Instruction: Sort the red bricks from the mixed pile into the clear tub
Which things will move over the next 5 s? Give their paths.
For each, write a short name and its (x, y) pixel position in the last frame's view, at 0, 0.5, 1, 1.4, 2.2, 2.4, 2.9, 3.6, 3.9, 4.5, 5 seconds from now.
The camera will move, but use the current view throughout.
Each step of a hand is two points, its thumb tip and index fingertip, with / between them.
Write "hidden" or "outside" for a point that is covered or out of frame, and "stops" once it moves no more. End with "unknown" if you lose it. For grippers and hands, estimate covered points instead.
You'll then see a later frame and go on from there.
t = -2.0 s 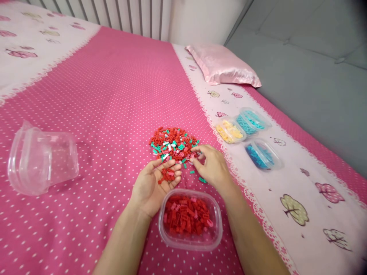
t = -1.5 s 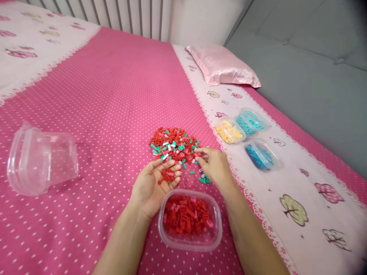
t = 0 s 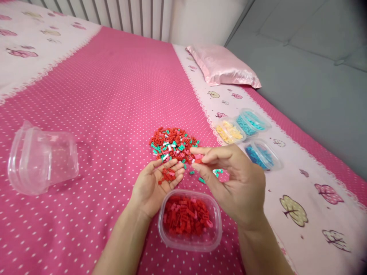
small pinkish-red brick: hidden hidden hidden hidden (200, 149) (201, 148) (219, 140) (209, 152) (189, 160) hidden hidden
right hand: (200, 165)/(202, 161) (194, 162)/(190, 165) (210, 150)/(206, 144) (195, 156)/(193, 150) (202, 153)/(199, 146) (204, 151)/(200, 144) (223, 147)/(225, 135) (212, 162)/(215, 145) (197, 168)/(191, 152) (203, 163)/(198, 147) (211, 160)/(207, 144)

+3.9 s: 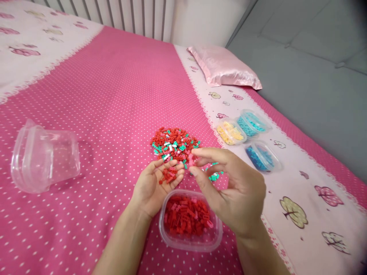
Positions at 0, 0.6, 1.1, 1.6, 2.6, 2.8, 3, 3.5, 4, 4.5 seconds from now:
pile of mixed red, green and white bricks: (175, 144) (175, 144) (175, 144) (175, 144) (175, 144) (176, 147) (176, 148) (176, 152) (178, 147) (178, 147)
left hand: (166, 163)/(176, 162) (166, 162)/(176, 162) (163, 159)/(178, 157) (208, 210)/(216, 194) (150, 159)/(155, 153) (165, 157)/(164, 149) (167, 157)/(167, 149) (165, 156)/(168, 152) (159, 155)/(165, 152) (159, 155)/(164, 152)
right hand: (199, 168)/(194, 152) (205, 163)/(200, 148) (213, 160)/(210, 144) (220, 158)/(215, 142) (191, 161)/(190, 142) (185, 162)/(183, 142) (188, 163)/(174, 147) (190, 162)/(179, 157) (199, 157)/(191, 148) (209, 159)/(202, 154)

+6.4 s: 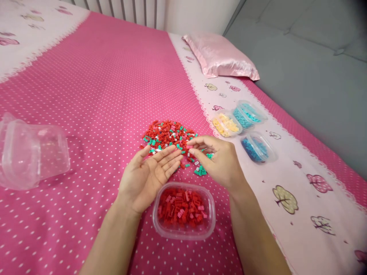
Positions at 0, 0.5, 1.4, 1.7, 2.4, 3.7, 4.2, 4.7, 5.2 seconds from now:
small pink brick: (189, 147) (165, 166) (161, 164) stops
left hand: (155, 147)/(176, 147) (156, 148)/(176, 149) (148, 147)/(168, 144) stops
right hand: (192, 149)/(186, 145) (194, 151)/(184, 143) (198, 157)/(193, 150) (200, 158)/(194, 152) (202, 158)/(196, 153) (203, 156)/(197, 154) (203, 157)/(195, 154) (202, 155)/(193, 152) (196, 161)/(193, 160)

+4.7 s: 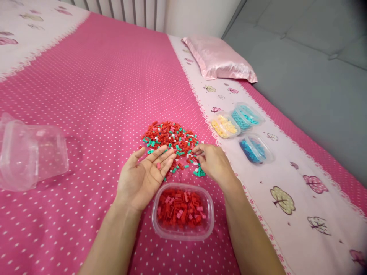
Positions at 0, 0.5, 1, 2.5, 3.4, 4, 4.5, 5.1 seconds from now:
small pinkish-red brick: hidden (192, 160) (183, 155) (163, 166) (164, 167) hidden hidden hidden
small red brick: hidden hidden hidden (183, 163) (158, 173) stops
small pinkish-red brick: hidden hidden hidden hidden hidden (190, 161) (187, 154) (172, 157)
right hand: (201, 156)/(192, 153) (196, 162)/(192, 162) (186, 155)/(184, 153) (187, 166)/(179, 160) (175, 158)/(170, 149) (194, 164)/(187, 160) (190, 157)/(185, 153) (178, 157)/(168, 152)

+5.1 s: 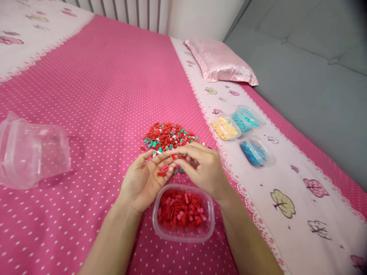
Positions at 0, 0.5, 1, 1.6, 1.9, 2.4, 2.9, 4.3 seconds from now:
small pinkish-red brick: (174, 158) (163, 164) hidden hidden hidden hidden hidden hidden
left hand: (156, 154)/(171, 153) (156, 154)/(172, 153) (153, 154)/(159, 160) (150, 152)/(155, 159) (151, 152)/(157, 158) (155, 154)/(163, 158) (161, 156)/(171, 161) (263, 236)/(245, 218)
right hand: (179, 159)/(170, 153) (202, 156)/(196, 154) (199, 163)/(193, 158) (198, 163)/(193, 162) (198, 162)/(195, 162) (194, 156)/(192, 154) (172, 166)/(165, 158) (230, 207)/(224, 202)

